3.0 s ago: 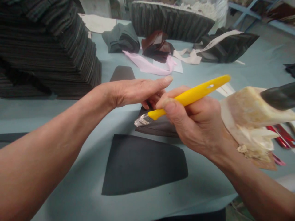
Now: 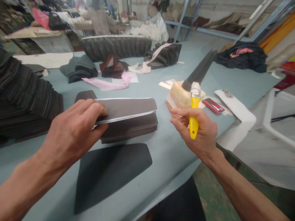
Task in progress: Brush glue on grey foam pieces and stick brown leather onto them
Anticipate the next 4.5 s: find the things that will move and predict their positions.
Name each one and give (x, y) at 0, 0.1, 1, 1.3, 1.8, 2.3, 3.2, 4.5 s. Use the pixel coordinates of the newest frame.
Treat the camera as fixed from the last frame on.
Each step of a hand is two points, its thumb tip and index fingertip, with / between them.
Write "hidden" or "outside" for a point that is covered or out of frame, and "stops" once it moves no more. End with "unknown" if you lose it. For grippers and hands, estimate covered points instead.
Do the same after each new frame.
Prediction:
yellow-handled glue brush: (195, 107) (202, 102) hidden (176, 178) (159, 157) (161, 152) (158, 150) (162, 149)
grey tapered foam piece: (125, 109) (121, 116) (80, 181) (111, 162) (124, 155) (129, 154) (131, 153) (132, 152)
left hand: (102, 120)/(102, 120) (92, 132)/(92, 130) unknown
right hand: (171, 120)/(177, 116) (164, 123)/(177, 120) unknown

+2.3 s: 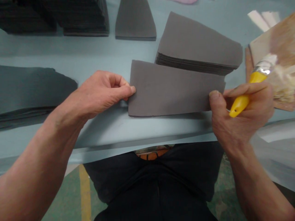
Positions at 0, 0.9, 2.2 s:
yellow-handled glue brush: (253, 85) (239, 85) (243, 87)

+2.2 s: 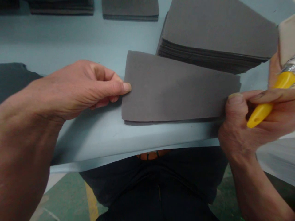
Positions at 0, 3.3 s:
yellow-handled glue brush: (279, 89) (273, 86)
grey tapered foam piece: (179, 90) (170, 94)
left hand: (129, 89)/(113, 97) (129, 95)/(109, 99)

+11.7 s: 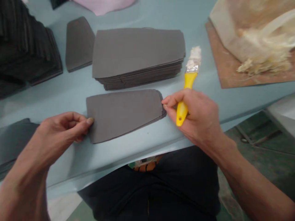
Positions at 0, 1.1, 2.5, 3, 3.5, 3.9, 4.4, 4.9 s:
grey tapered foam piece: (124, 114) (127, 107) (125, 108) (126, 110) (126, 110) (126, 111) stops
right hand: (167, 105)/(167, 109) (169, 104)/(167, 109) (169, 103)/(163, 106) (169, 103)/(164, 107) (170, 104)/(165, 106) (169, 103)/(166, 107) (172, 106)/(169, 112) (168, 115)/(165, 120)

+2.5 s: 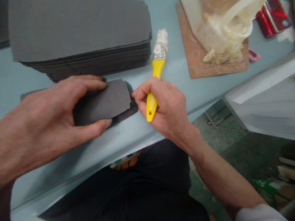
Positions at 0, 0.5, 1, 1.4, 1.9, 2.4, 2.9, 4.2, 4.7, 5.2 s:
yellow-handled glue brush: (157, 74) (157, 74) (157, 74) (157, 74) (158, 76) (153, 80) (162, 75) (152, 80) (151, 81) (149, 83)
grey tapered foam piece: (85, 107) (85, 110) (85, 110) (85, 110) (82, 111) (81, 113) (82, 115) (84, 116) stops
right hand: (141, 97)/(135, 101) (141, 98)/(136, 102) (142, 98)/(136, 101) (141, 98)/(138, 102) (143, 101)/(139, 107) (139, 112)/(135, 118) (139, 116)/(138, 125) (139, 115)/(132, 121) (137, 116)/(136, 125) (137, 116)/(136, 124)

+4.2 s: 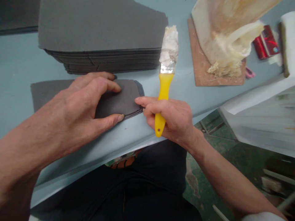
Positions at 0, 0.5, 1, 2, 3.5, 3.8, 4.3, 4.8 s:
yellow-handled glue brush: (165, 82) (165, 83) (163, 84) (158, 92) (159, 94) (156, 96) (161, 94) (162, 93)
grey tapered foam piece: (98, 107) (98, 108) (100, 109) (90, 105) (100, 110) (84, 112) (89, 111) (89, 110)
left hand: (120, 116)/(117, 93) (120, 115)/(118, 93) (117, 114)/(118, 92) (120, 105)/(115, 88) (47, 155)/(15, 129) (51, 153)/(25, 131) (47, 147)/(32, 135) (43, 152)/(30, 139)
right hand: (148, 113)/(142, 117) (147, 114)/(146, 121) (147, 113)/(146, 121) (147, 112)/(144, 120) (140, 116)/(143, 121) (135, 117)/(142, 123) (138, 115)/(145, 121) (139, 114)/(147, 121)

